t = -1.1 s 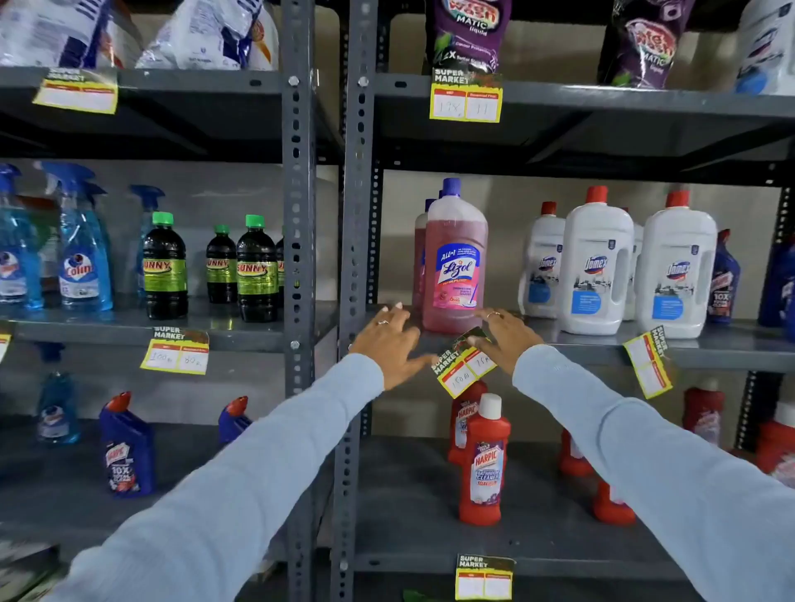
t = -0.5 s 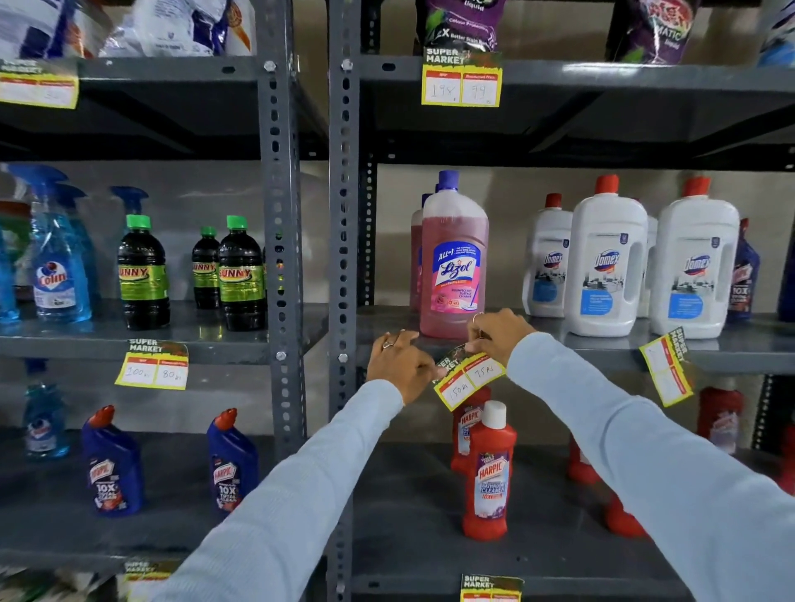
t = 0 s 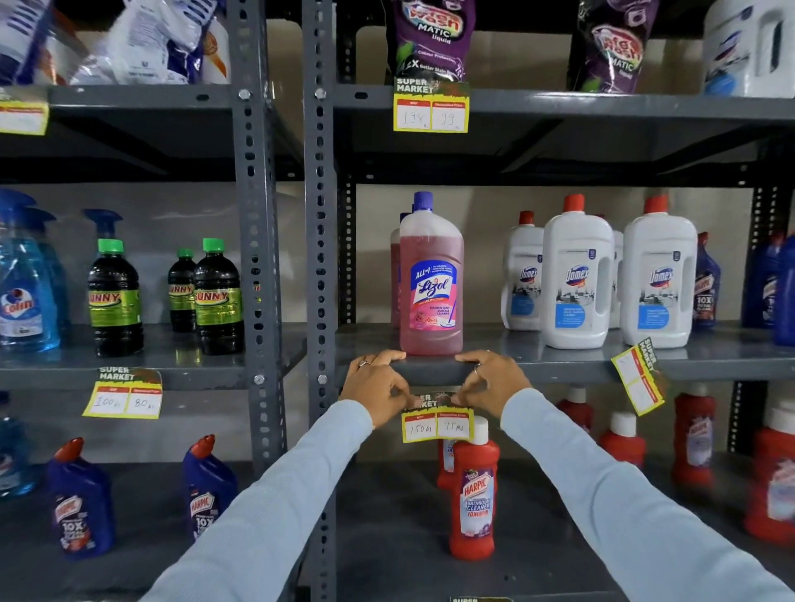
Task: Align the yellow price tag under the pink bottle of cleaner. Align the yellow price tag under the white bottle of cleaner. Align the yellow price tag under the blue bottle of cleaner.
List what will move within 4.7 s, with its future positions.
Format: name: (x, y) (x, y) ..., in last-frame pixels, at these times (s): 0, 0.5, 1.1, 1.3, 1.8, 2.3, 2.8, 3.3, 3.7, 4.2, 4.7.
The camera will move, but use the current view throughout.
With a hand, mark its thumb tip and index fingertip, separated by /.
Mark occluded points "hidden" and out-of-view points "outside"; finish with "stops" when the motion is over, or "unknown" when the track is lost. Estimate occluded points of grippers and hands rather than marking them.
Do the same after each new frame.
yellow price tag: (436, 421) (432, 396) (433, 395) (433, 395) (433, 395) (433, 395) (433, 395) (433, 395) (433, 395) hidden hidden
yellow price tag: (638, 377) (638, 377) (638, 377) (638, 377) (637, 389) (660, 417) (654, 388) stops
left hand: (420, 398)/(412, 399) (414, 373)/(390, 386) (461, 332)/(476, 316) (609, 341)/(602, 326) (646, 349)/(643, 350) (656, 397)/(646, 402) (643, 369)/(636, 368) (626, 370)/(639, 349) outside outside outside
right hand: (452, 400)/(454, 395) (447, 372)/(461, 371) (613, 356)/(625, 348) (670, 380)/(685, 390) (657, 392)/(665, 393) (683, 397)/(680, 393) (669, 361)/(697, 368) (712, 366)/(713, 359) outside outside outside

